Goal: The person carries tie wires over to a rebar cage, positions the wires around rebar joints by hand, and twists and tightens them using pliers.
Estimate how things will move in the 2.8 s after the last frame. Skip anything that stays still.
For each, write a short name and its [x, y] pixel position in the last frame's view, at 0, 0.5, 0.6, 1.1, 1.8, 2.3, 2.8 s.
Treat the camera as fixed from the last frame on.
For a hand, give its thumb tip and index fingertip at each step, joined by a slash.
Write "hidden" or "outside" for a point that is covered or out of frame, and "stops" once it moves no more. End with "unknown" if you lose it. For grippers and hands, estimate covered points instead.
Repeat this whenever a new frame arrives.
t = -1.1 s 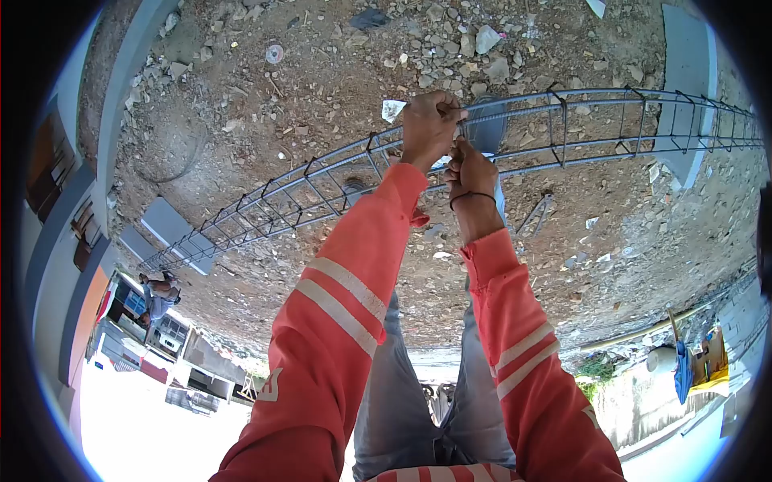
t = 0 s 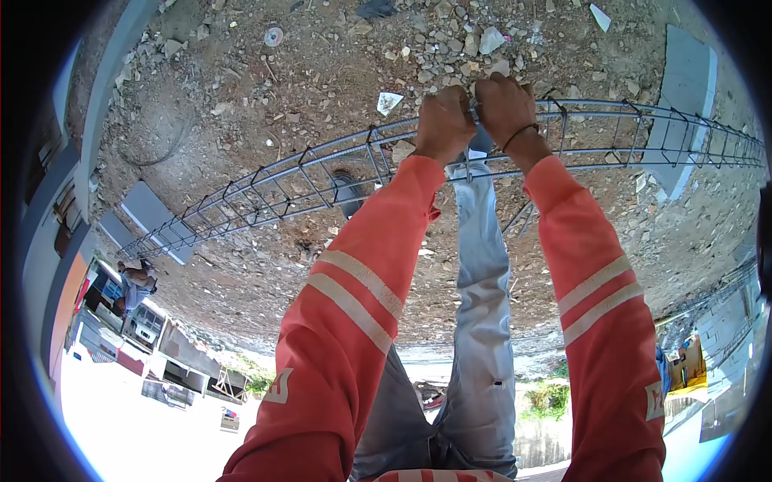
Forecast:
thin metal tie wire: [473, 117] [468, 145] [468, 144] [469, 155] [494, 114] [474, 177] [479, 165]
left hand: [467, 110]/[464, 111] [468, 116]/[462, 92] [469, 115]/[461, 91] [465, 128]/[459, 102] [462, 110]/[439, 91] [475, 132]/[462, 114] [479, 124]/[467, 118]
right hand: [486, 102]/[488, 100] [471, 147]/[472, 128] [472, 143]/[475, 130] [480, 152]/[486, 153] [522, 114]/[531, 120] [480, 214]/[486, 219] [521, 277]/[518, 259]

